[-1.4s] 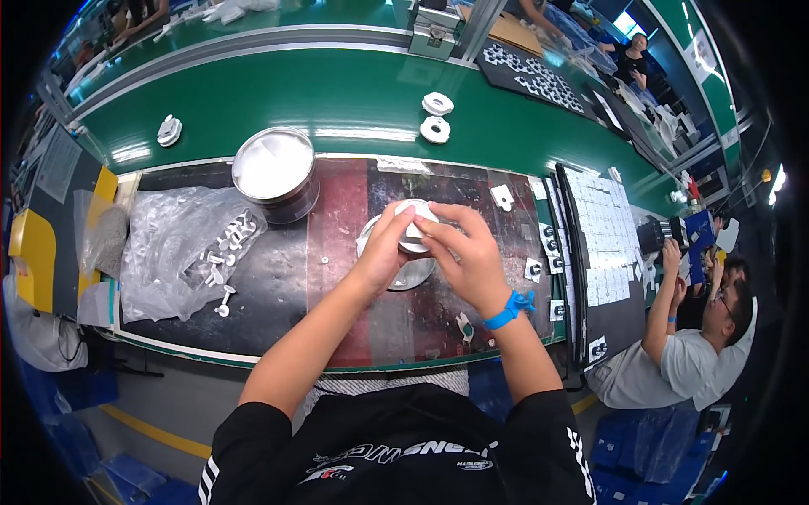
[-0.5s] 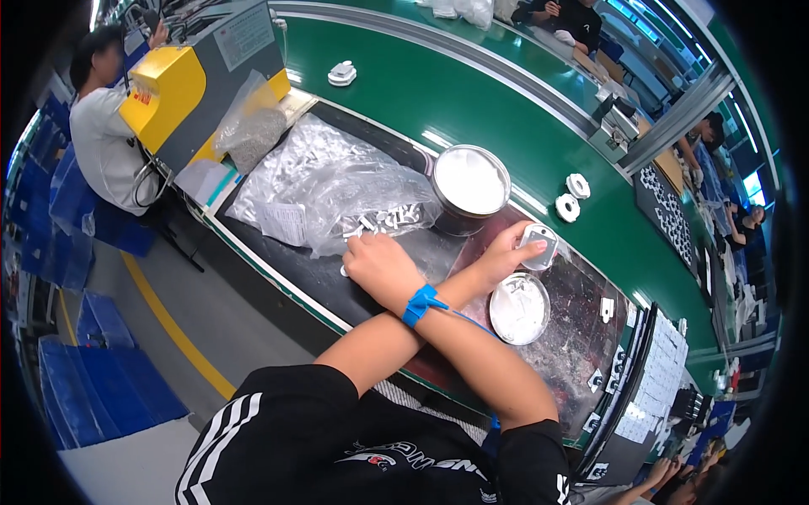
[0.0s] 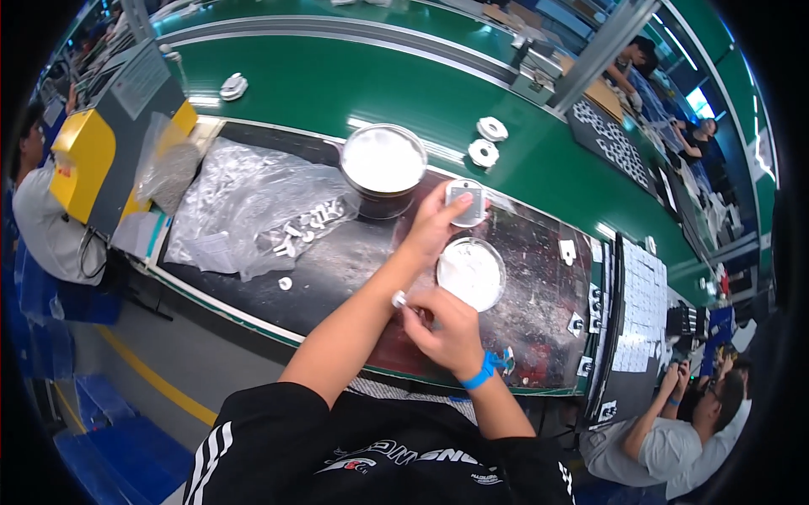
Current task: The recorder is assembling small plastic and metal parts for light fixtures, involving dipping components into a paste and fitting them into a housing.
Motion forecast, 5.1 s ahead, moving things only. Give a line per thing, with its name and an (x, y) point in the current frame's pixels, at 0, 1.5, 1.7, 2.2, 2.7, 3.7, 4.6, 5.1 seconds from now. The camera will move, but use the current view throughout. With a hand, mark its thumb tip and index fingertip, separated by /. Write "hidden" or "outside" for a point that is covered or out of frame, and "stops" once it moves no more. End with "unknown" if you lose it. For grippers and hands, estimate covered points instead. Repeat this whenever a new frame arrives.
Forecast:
white housing with metal plate: (465, 202) (464, 200) (464, 200) (463, 200) (474, 207) (497, 251) (499, 247) (493, 212)
small white plastic pin: (399, 299) (491, 311) (493, 311) (494, 310) (519, 293) (529, 229) (513, 236) hidden
right hand: (410, 311)/(412, 305) (496, 316)/(500, 314) (496, 316)/(500, 314) (501, 321)/(504, 316) (515, 307)/(525, 288) (527, 239)/(536, 229) (531, 248)/(531, 232) (530, 238)/(530, 228)

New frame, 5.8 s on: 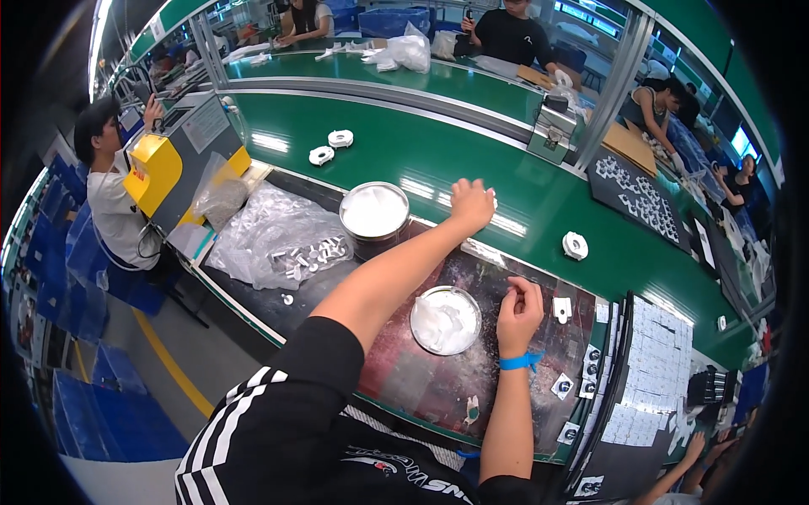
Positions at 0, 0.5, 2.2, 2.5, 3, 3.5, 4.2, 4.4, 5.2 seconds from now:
white housing with metal plate: (490, 202) (451, 193) stops
white plastic ring housing: (321, 155) hidden (502, 213) (497, 207) (525, 292) (519, 394) (657, 443) (659, 451) (659, 451)
white plastic ring housing: (340, 138) (340, 138) (548, 188) (551, 201) (598, 312) (553, 354) (523, 356) (522, 354) (514, 310)
white plastic ring housing: (575, 245) (575, 245) (575, 245) (564, 244) (628, 351) (562, 383) (527, 378) (525, 378) (544, 333)
left hand: (491, 193)/(482, 187) (327, 149)/(321, 123) (517, 204)/(517, 183) (503, 204)/(501, 181) (521, 258)/(518, 236) (508, 338)/(509, 308) (498, 363)/(499, 326) (503, 369)/(504, 330) (480, 272)/(496, 297)
right hand: (514, 293)/(512, 281) (520, 301)/(515, 291) (504, 302)/(502, 294) (507, 292)/(508, 285) (519, 293)/(537, 284) (515, 395)/(529, 386) (661, 452)/(660, 456) (648, 437)/(657, 428) (552, 333)/(557, 329)

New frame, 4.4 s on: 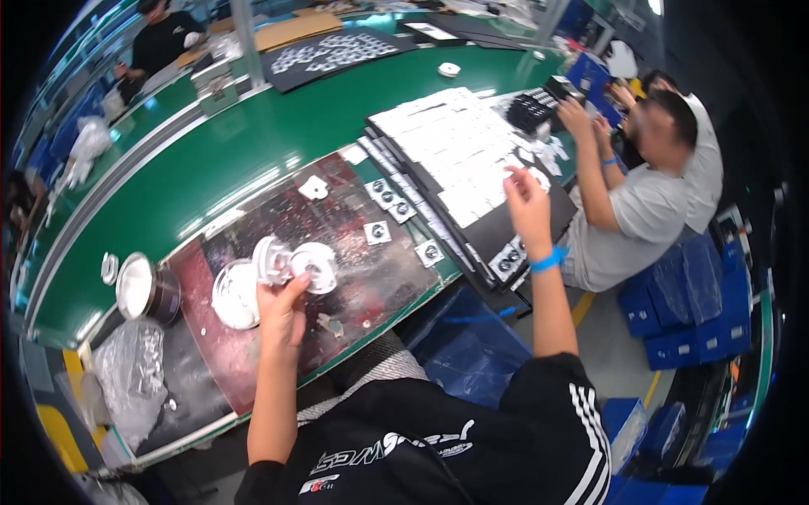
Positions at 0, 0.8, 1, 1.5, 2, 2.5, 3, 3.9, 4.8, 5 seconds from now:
white plastic ring housing: (272, 260) (233, 238) (224, 243) (244, 260) (225, 260) (221, 265) (211, 266) (232, 265) (220, 271) (210, 284)
white plastic ring housing: (313, 268) (320, 217) stops
square metal plate with black lens: (377, 232) (377, 232) (377, 232) (377, 232) (386, 231) (235, 267) (228, 255) (228, 261) (222, 267) (210, 282)
left hand: (307, 278)/(280, 253) (209, 243)/(238, 243) (207, 258)/(223, 236) (223, 282)/(236, 231) (199, 260)/(217, 235) (230, 271)/(214, 242) (229, 267)/(206, 247) (210, 258)/(225, 239) (198, 261)/(219, 244) (190, 277)/(208, 258)
right hand: (505, 184)/(506, 171) (324, 211)/(329, 203) (311, 215)/(322, 188) (251, 290)/(234, 250) (386, 233)/(397, 222) (254, 271)/(238, 253) (235, 274)/(225, 229) (241, 273)/(226, 261) (234, 283)/(217, 272) (225, 298)/(206, 288)

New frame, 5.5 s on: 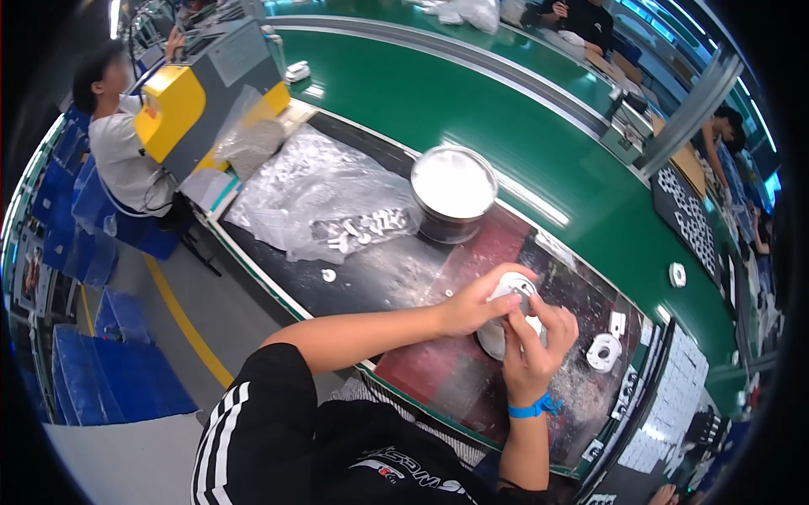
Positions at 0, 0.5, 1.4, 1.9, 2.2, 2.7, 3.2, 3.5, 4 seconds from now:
small white plastic pin: (329, 275) (329, 275) (486, 382) (529, 355) (530, 352) (559, 337) (564, 293) (555, 294) (557, 296)
white plastic ring housing: (513, 297) (496, 246) (505, 256) (503, 257) (501, 256) (507, 262) (519, 311) (518, 321) (516, 321)
square metal plate with black lens: (516, 300) (497, 248) (507, 259) (505, 260) (503, 260) (509, 265) (522, 314) (523, 323) (522, 322)
left hand: (520, 299)/(535, 277) (509, 240)/(514, 225) (515, 246)/(517, 235) (514, 246)/(515, 236) (513, 247)/(515, 236) (516, 254)/(518, 236) (524, 297)/(532, 285) (527, 313)/(535, 303) (526, 309)/(534, 305)
right hand: (509, 324)/(516, 312) (422, 326)/(415, 309) (490, 391)/(495, 387) (531, 364)/(536, 360) (534, 361)/(538, 357) (559, 348)/(570, 329) (563, 304)/(574, 285) (555, 302)/(565, 286) (558, 303)/(567, 288)

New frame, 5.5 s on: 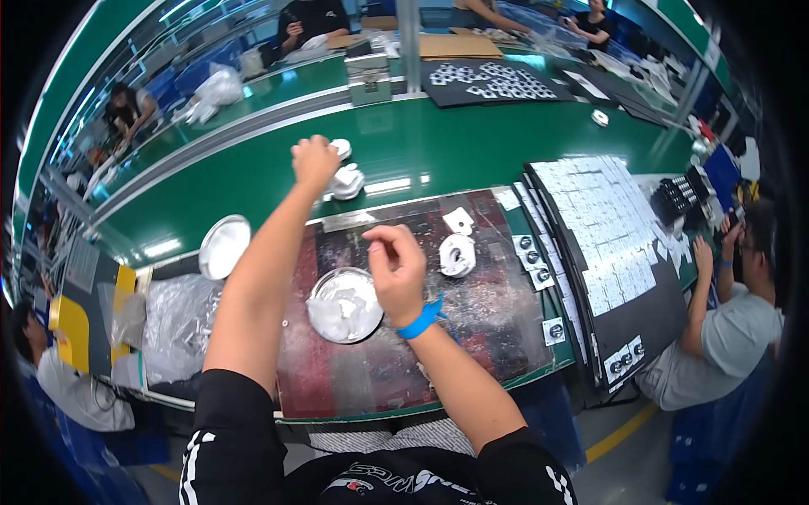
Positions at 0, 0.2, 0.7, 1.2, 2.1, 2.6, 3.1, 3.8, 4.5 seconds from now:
white plastic ring housing: (339, 149) (293, 149) (314, 142) (302, 282) (259, 283) (269, 280) (291, 290) (279, 276) (269, 288)
square metal plate with black lens: (554, 331) (554, 331) (554, 331) (548, 326) (300, 291) (315, 279) (312, 288) (305, 303) (317, 274)
left hand: (329, 153)/(318, 149) (318, 148)/(303, 151) (310, 142)/(315, 140) (291, 257)/(315, 246) (299, 286)/(276, 241) (301, 284)/(294, 252) (296, 272)/(308, 245) (286, 265)/(297, 256) (260, 264)/(307, 255)
right hand: (373, 243)/(366, 238) (360, 248)/(353, 245) (349, 252)/(343, 246) (536, 328)/(566, 306) (311, 303)/(291, 274) (314, 302)/(315, 255) (327, 308)/(312, 269) (316, 319)/(317, 269) (329, 296)/(329, 264)

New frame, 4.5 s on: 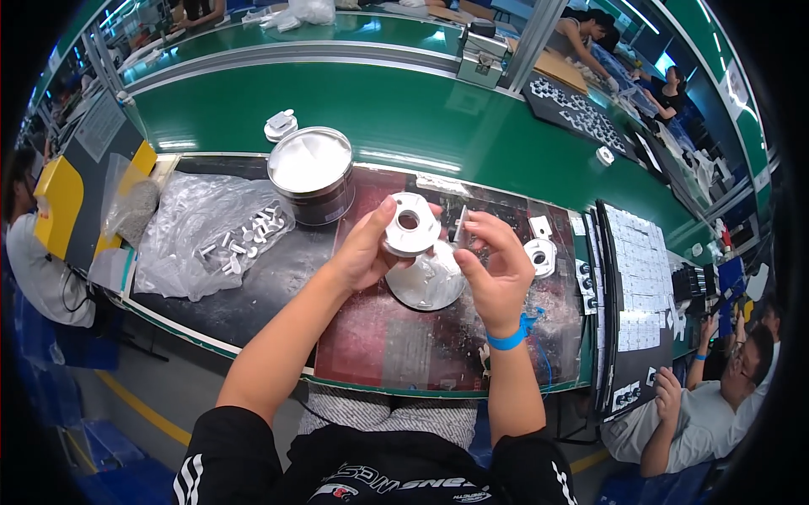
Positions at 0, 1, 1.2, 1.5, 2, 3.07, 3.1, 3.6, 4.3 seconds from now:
white plastic ring housing: (410, 223) (421, 241) (421, 240) (417, 239) (417, 223) (417, 203) (416, 204) (393, 196) (390, 199)
square metal plate with black lens: (459, 230) (423, 239) (422, 238) (419, 237) (414, 223) (411, 205) (410, 206) (389, 198) (386, 201)
small white plastic pin: hidden hidden hidden hidden hidden hidden hidden (442, 338) (480, 279)
left hand: (389, 193)/(431, 206) (406, 211)/(431, 223) (404, 212)/(428, 222) (413, 214)/(425, 217) (426, 216)/(426, 205) (427, 202)/(423, 192) (426, 202)/(421, 191) (405, 191)/(399, 180) (404, 193)/(399, 180)
right hand: (458, 256)/(473, 225) (431, 260)/(431, 243) (429, 258)/(429, 241) (432, 256)/(431, 237) (475, 227)/(471, 199) (263, 250)/(260, 247) (264, 261)/(260, 256) (457, 346)/(457, 341) (490, 287)/(492, 283)

